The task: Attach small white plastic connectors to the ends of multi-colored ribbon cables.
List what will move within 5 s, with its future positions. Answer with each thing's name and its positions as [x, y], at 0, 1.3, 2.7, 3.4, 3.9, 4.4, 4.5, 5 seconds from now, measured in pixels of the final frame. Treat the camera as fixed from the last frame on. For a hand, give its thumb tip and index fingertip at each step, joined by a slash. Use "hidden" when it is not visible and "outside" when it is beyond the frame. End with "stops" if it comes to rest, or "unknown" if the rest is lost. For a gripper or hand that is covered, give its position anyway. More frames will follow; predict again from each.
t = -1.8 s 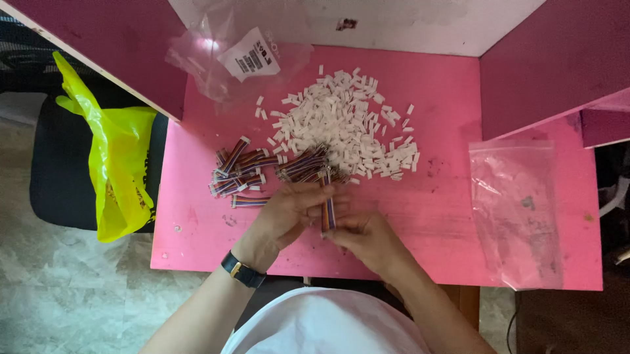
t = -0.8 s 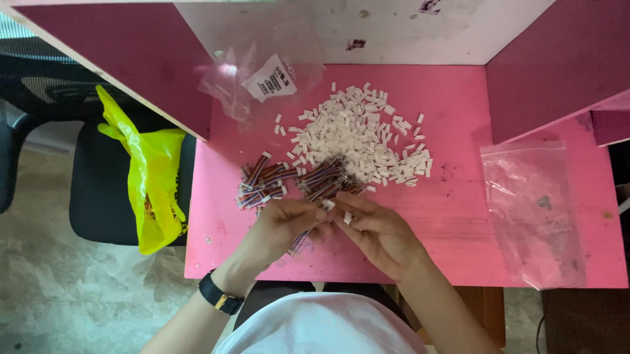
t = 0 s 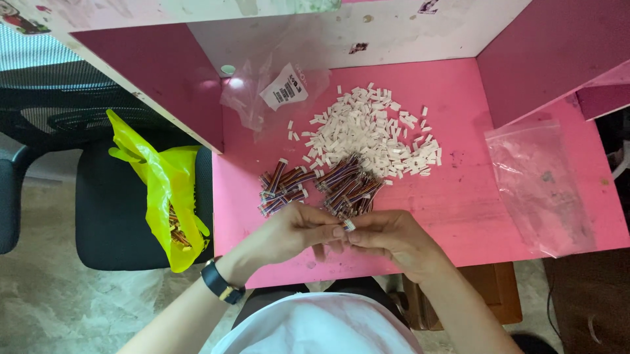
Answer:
multi-colored ribbon cable: [333, 232] [339, 232] [344, 224] [344, 224] [322, 211] stops
small white plastic connector: [348, 225] [346, 226] [353, 221] [349, 220] [319, 191] stops
small white plastic connector: hidden hidden hidden [369, 239] [383, 240] [373, 242] [368, 241] hidden
left hand: [338, 231]/[347, 233] [335, 232]/[339, 232] [332, 216]/[341, 211] [340, 227]/[335, 227] [303, 204]/[301, 202] [361, 208]/[346, 207] [361, 211]/[350, 212] [366, 218]/[365, 222]
right hand: [354, 239]/[347, 224] [352, 232]/[351, 219] [355, 225]/[353, 216] [354, 222]/[350, 214] [372, 218]/[368, 213] [368, 213]/[365, 217] [364, 216]/[363, 219] [356, 232]/[362, 236]

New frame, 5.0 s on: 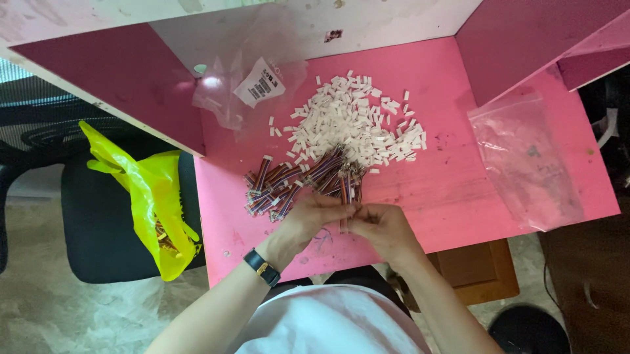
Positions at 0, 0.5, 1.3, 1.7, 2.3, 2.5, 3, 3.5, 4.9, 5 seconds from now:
multi-colored ribbon cable: [345, 204] [345, 226] [317, 240] [311, 241] [301, 236] [299, 234] [301, 235] [332, 222] [333, 211] [331, 210]
left hand: [350, 207]/[351, 212] [362, 213]/[360, 226] [336, 226]/[346, 225] [336, 228]/[347, 227] [330, 224]/[334, 236] [331, 227]/[334, 237] [333, 227]/[337, 233] [332, 228]/[337, 229] [329, 212]/[337, 219] [328, 215]/[336, 219]
right hand: [342, 223]/[348, 226] [363, 189]/[364, 208] [353, 222]/[344, 204] [355, 222]/[346, 206] [359, 223]/[349, 210] [360, 222]/[349, 208] [360, 222]/[349, 209] [355, 223]/[346, 210] [343, 217]/[341, 205] [342, 217]/[339, 206]

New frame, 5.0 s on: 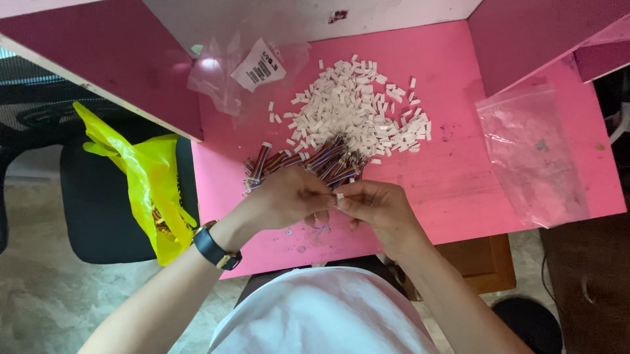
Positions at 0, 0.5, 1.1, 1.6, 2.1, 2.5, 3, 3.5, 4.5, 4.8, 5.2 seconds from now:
multi-colored ribbon cable: [330, 199] [330, 202] [330, 207] [328, 198] [298, 195] hidden hidden hidden hidden hidden hidden
multi-colored ribbon cable: hidden hidden hidden hidden hidden hidden [349, 161] [354, 176] [319, 203] [315, 210] [308, 204]
small white plastic connector: [340, 199] [339, 200] [339, 205] [335, 197] [313, 195] [313, 195] [313, 195] [313, 195] hidden hidden hidden
small white plastic connector: hidden hidden hidden hidden hidden hidden hidden hidden [349, 185] [341, 179] [332, 172]
left hand: [324, 203]/[333, 207] [329, 207]/[334, 219] [326, 207]/[319, 211] [327, 205]/[314, 210] [281, 181]/[277, 185] [332, 181]/[330, 180] [337, 164]/[344, 160] [336, 168]/[345, 155] [332, 182]/[344, 180] [331, 191]/[340, 197] [326, 181]/[332, 187]
right hand: [339, 206]/[338, 194] [340, 210]/[338, 198] [340, 210]/[338, 196] [338, 202]/[336, 190] [394, 141]/[421, 114] [405, 133]/[402, 123] [415, 125]/[412, 140] [376, 178]/[372, 195] [359, 175]/[353, 196] [342, 175]/[335, 173] [349, 167]/[334, 163]

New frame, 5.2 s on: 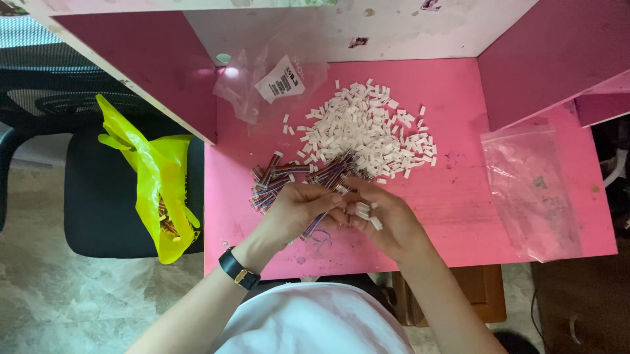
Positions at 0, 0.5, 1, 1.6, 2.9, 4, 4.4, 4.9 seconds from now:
multi-colored ribbon cable: [317, 219] [315, 223] [317, 232] [340, 223] [309, 233] [305, 233] [341, 224] [339, 216]
small white plastic connector: [342, 190] [342, 197] [349, 210] [352, 215] [352, 221] [352, 223] [351, 223] [347, 215]
small white plastic connector: [376, 223] [380, 225] [378, 230] hidden [389, 237] [390, 240] [390, 242] [386, 243]
left hand: [336, 198]/[341, 204] [333, 204]/[339, 210] [341, 218]/[349, 219] [339, 220]/[348, 222] [340, 229]/[346, 232] [340, 230]/[342, 233] [340, 229]/[344, 229] [338, 221]/[341, 227]
right hand: [359, 187]/[344, 181] [365, 197]/[351, 193] [353, 214]/[346, 201] [355, 222]/[346, 213] [361, 221]/[350, 209] [361, 224]/[351, 209] [360, 225]/[351, 215] [348, 222]/[348, 211]

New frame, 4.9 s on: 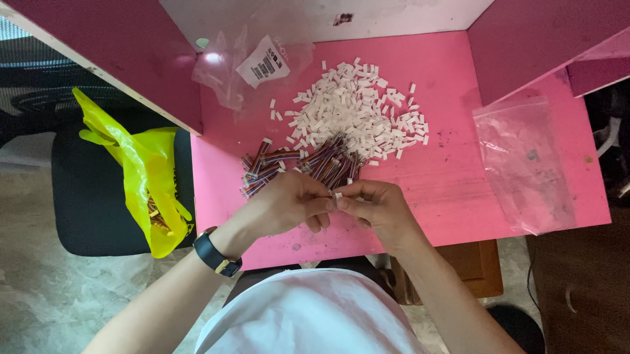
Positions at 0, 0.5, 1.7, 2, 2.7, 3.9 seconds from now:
small white plastic connector: [378, 224] [374, 226] hidden hidden hidden [361, 220]
left hand: [328, 203]/[332, 210] [323, 206]/[329, 213] [316, 212]/[324, 219] [319, 206]/[322, 222] [313, 209]/[322, 219] [325, 202]/[315, 205]

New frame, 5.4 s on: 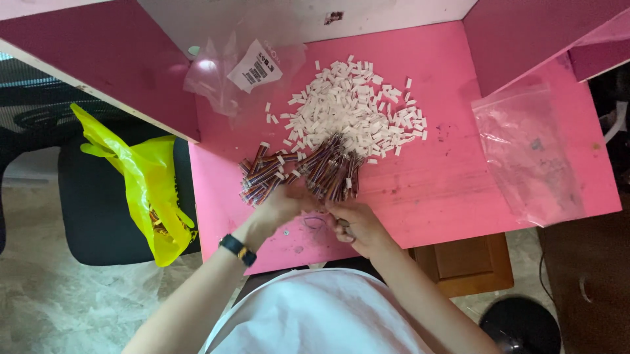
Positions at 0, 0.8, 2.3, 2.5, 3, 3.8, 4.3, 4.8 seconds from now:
multi-colored ribbon cable: hidden [319, 176] [312, 214] [307, 210] [315, 217] [291, 224] [321, 212] [323, 209]
small white plastic connector: hidden hidden hidden [333, 178] [341, 203] [339, 206] [333, 209] [332, 208]
left hand: [316, 205]/[316, 206] [334, 196]/[337, 202] [328, 190]/[333, 191] [327, 190]/[333, 188] [326, 214]/[336, 210] [323, 215]/[330, 213] [321, 216]/[325, 217] [316, 213]/[320, 220]
right hand: [328, 202]/[330, 213] [329, 207]/[331, 205] [341, 174]/[333, 172] [354, 189]/[340, 167] [348, 207]/[335, 185] [351, 213]/[341, 196] [337, 214]/[335, 200] [333, 212]/[334, 201]

